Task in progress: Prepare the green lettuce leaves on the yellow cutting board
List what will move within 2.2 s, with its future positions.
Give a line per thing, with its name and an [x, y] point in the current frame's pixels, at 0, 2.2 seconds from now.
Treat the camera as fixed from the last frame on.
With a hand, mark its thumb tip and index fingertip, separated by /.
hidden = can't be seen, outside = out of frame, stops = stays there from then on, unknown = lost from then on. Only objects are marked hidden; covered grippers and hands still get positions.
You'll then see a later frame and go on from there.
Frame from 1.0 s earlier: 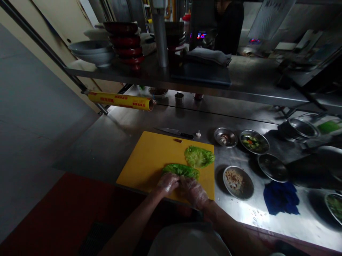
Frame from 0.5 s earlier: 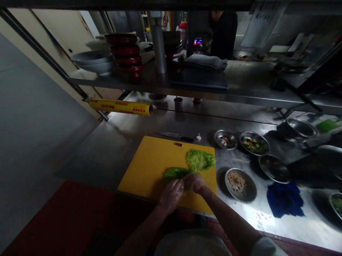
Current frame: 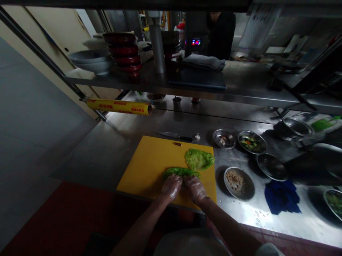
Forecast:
right hand: [187, 186]/[183, 183] [191, 180]/[191, 188]

